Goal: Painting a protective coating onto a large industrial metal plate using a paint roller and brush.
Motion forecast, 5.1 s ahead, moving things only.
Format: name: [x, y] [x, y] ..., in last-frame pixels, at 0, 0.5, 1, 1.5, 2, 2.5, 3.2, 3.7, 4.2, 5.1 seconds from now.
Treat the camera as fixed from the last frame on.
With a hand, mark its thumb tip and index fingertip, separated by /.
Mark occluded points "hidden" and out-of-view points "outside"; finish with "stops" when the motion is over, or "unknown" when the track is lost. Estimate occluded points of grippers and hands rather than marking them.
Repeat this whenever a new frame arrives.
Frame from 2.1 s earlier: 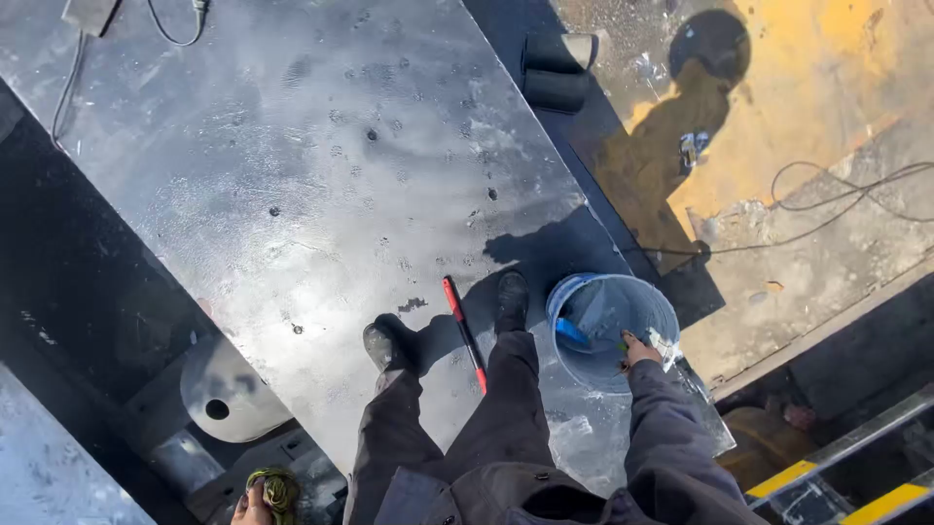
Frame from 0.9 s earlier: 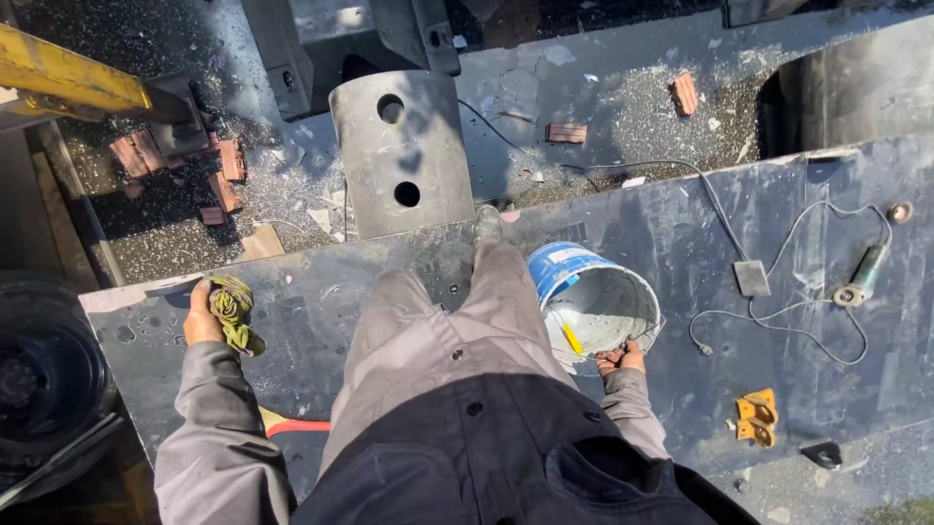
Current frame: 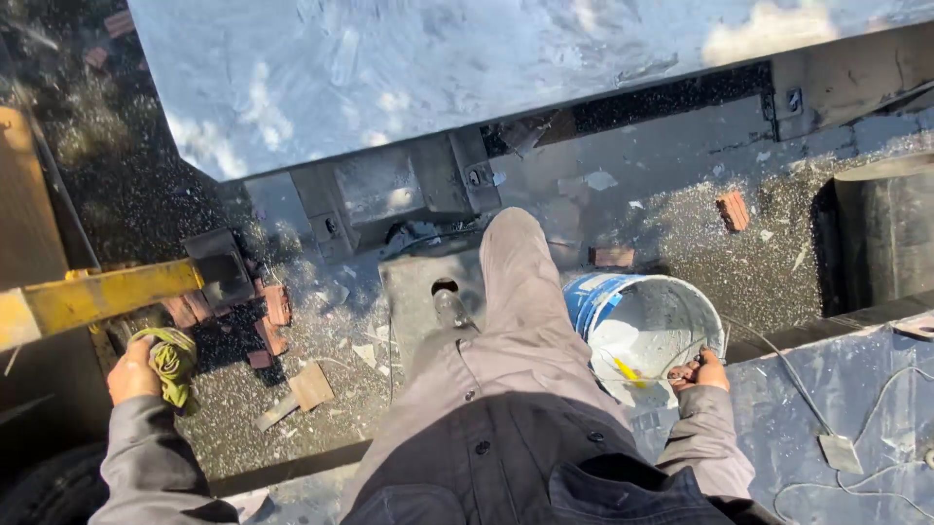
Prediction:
large blue paint bucket: [644, 338] [631, 127] outside outside outside outside outside outside outside outside
yellow-green and purple rag: [172, 365] outside outside outside outside outside outside outside outside outside
small paint roller with yellow handle: [628, 372] [632, 168] outside outside outside outside outside outside outside hidden
left hand: [137, 342]/[144, 344] outside outside outside outside outside outside outside outside outside
right hand: [708, 345]/[706, 359] [673, 152]/[658, 160] outside outside outside outside outside outside outside outside

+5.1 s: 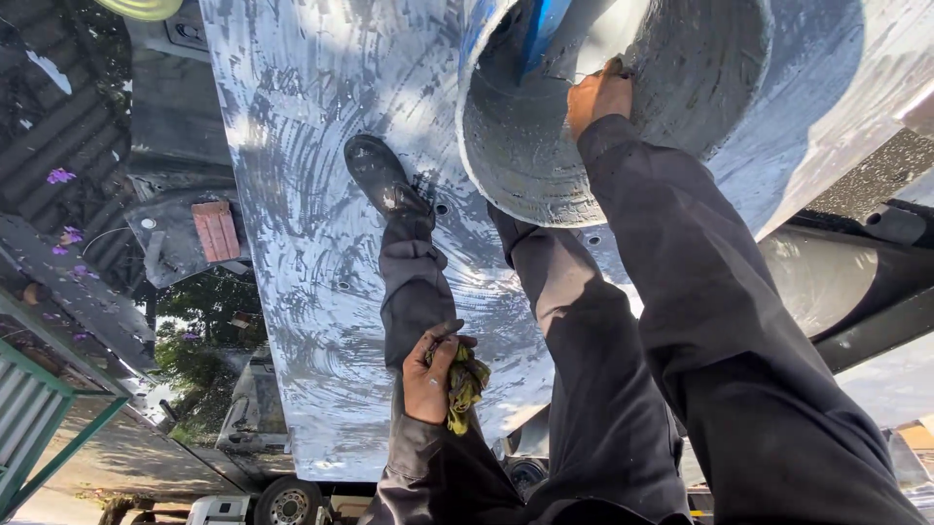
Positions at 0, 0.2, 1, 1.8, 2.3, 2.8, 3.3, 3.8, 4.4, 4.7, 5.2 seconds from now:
yellow-green and purple rag: [466, 385] [452, 381] [345, 411] [362, 393] [388, 397] [359, 390] [209, 334] [190, 321] [251, 230] [262, 212] [204, 126]
small paint roller with yellow handle: hidden hidden [611, 159] [612, 91] [608, 114] [613, 145] [593, 205] [492, 246] [565, 260] [559, 237] [565, 240]
left hand: [452, 342]/[462, 327] [437, 339]/[446, 322] [342, 364]/[354, 348] [349, 348]/[363, 337] [374, 345]/[384, 332] [349, 338]/[365, 322] [217, 284]/[240, 274] [223, 283]/[237, 273] [303, 218]/[314, 203] [319, 204]/[333, 183] [274, 216]/[305, 200]
right hand: [591, 103]/[594, 94] [611, 84]/[617, 61] [628, 178]/[639, 170] [628, 109]/[636, 106] [624, 138]/[631, 132] [626, 173]/[632, 170] [587, 231]/[601, 232] [493, 274]/[475, 264] [546, 268]/[525, 282] [550, 252]/[535, 267] [572, 249]/[553, 270]

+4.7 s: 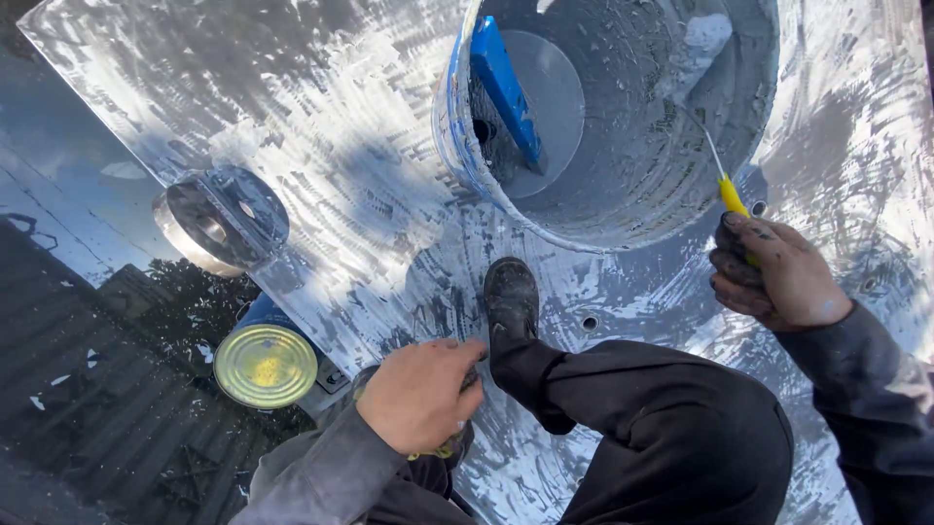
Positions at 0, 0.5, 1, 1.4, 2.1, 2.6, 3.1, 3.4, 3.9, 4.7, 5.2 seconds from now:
yellow-green and purple rag: [445, 442] [361, 410] [333, 440] [327, 451] [324, 461] outside [241, 477] [238, 454] [229, 452] [223, 491] [217, 500]
small paint roller with yellow handle: [728, 191] [744, 168] [758, 185] [757, 200] [750, 211] [394, 262] [310, 268] [296, 273] [309, 279] [287, 256] [287, 266]
left hand: [483, 389]/[479, 361] [462, 442]/[475, 404] [437, 472]/[452, 422] [433, 475]/[449, 428] [429, 486]/[443, 431] [409, 518]/[408, 482] [217, 439]/[212, 432] [223, 415]/[217, 401] [222, 414]/[210, 401] [221, 454]/[205, 432] [219, 466]/[200, 442]
right hand: [738, 220]/[742, 250] [757, 193]/[766, 233] [756, 215]/[765, 257] [757, 225]/[765, 271] [750, 238]/[728, 269] [413, 281]/[403, 282] [319, 283]/[322, 288] [307, 288]/[310, 294] [312, 288]/[313, 291] [299, 274]/[288, 245] [297, 285]/[281, 254]

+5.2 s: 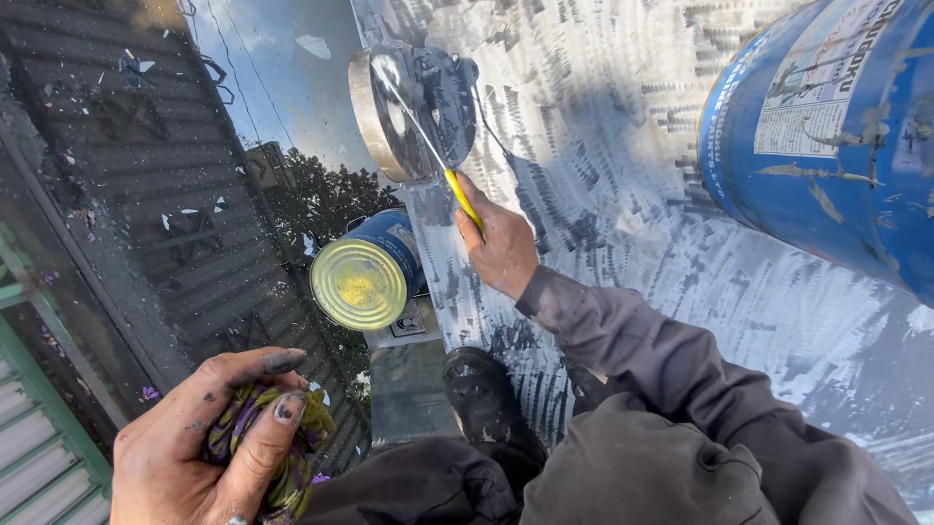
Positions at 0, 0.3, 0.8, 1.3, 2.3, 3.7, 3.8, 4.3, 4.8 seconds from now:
yellow-green and purple rag: [274, 445] [275, 440] [291, 434] [289, 448] [261, 496] [288, 493] [281, 493] outside outside
small paint roller with yellow handle: [454, 182] [467, 222] [458, 185] [449, 174] [480, 209] [513, 245] [514, 246] [520, 235] [507, 282]
left hand: [294, 400]/[285, 355] [297, 398]/[288, 355] [307, 397]/[297, 353] [312, 410]/[302, 361] [298, 466]/[287, 412] [325, 469]/[313, 407] [324, 470]/[310, 406] [306, 508]/[292, 431] outside/[287, 454]
right hand: [453, 211]/[454, 165] [464, 236]/[465, 189] [464, 227]/[464, 179] [460, 229]/[462, 185] [480, 231]/[481, 192] [508, 259]/[508, 256] [515, 265]/[515, 255] [528, 271]/[522, 263] [520, 300]/[511, 276]

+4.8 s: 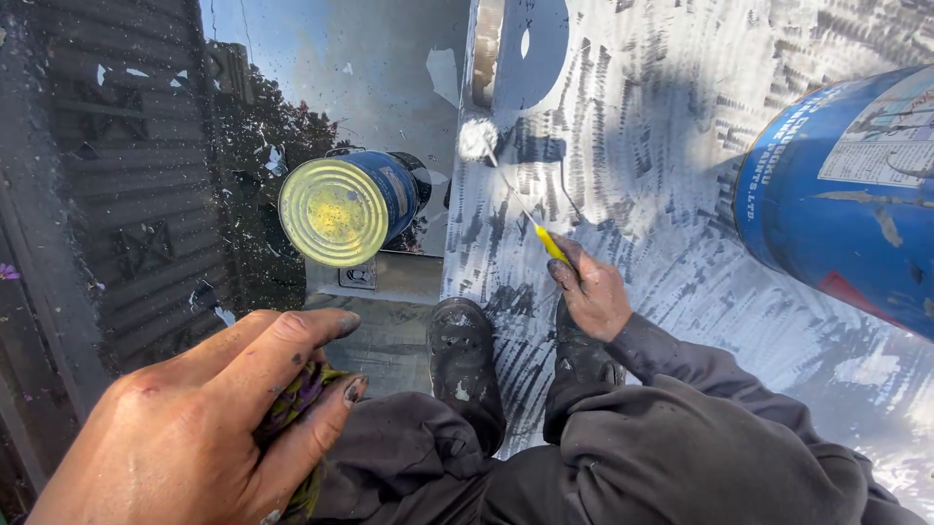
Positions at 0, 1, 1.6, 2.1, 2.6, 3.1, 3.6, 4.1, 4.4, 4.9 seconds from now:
yellow-green and purple rag: [299, 408] [302, 416] [316, 412] [322, 401] [335, 394] [341, 384] [347, 377] [272, 259] outside outside
small paint roller with yellow handle: [544, 238] [570, 172] [561, 246] [485, 211] [490, 182] [490, 210] [484, 219] [519, 57] [538, 26] [542, 20]
left hand: [342, 403]/[340, 322] [341, 413]/[345, 328] [342, 410]/[340, 335] [340, 418]/[343, 345] [351, 412]/[353, 340] [342, 403]/[349, 333] [347, 393]/[358, 332] [343, 192]/[361, 148] outside outside
right hand: [554, 259]/[549, 234] [606, 198]/[581, 171] [570, 263]/[561, 252] [482, 226]/[480, 225] [481, 208]/[483, 195] [482, 230]/[485, 218] [476, 233]/[480, 221] [511, 75]/[514, 91] [532, 48]/[529, 68] [537, 34]/[532, 54]

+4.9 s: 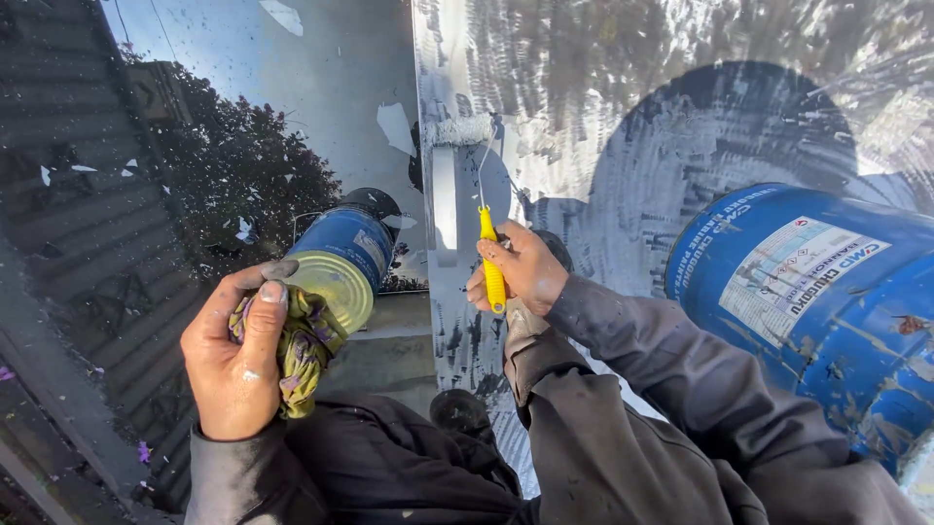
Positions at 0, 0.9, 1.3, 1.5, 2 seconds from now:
yellow-green and purple rag: [296, 343] [321, 319] [316, 331] [326, 323] [282, 345]
small paint roller with yellow handle: [486, 226] [534, 229] [531, 252] [536, 248] [566, 130]
left hand: [277, 288]/[286, 272] [296, 264]/[305, 250] [289, 272]/[300, 259] [303, 265]/[314, 253] [242, 294]/[252, 275]
right hand: [484, 244]/[482, 249] [531, 244]/[528, 245] [533, 272]/[531, 271] [541, 272]/[540, 272] [576, 150]/[572, 143]

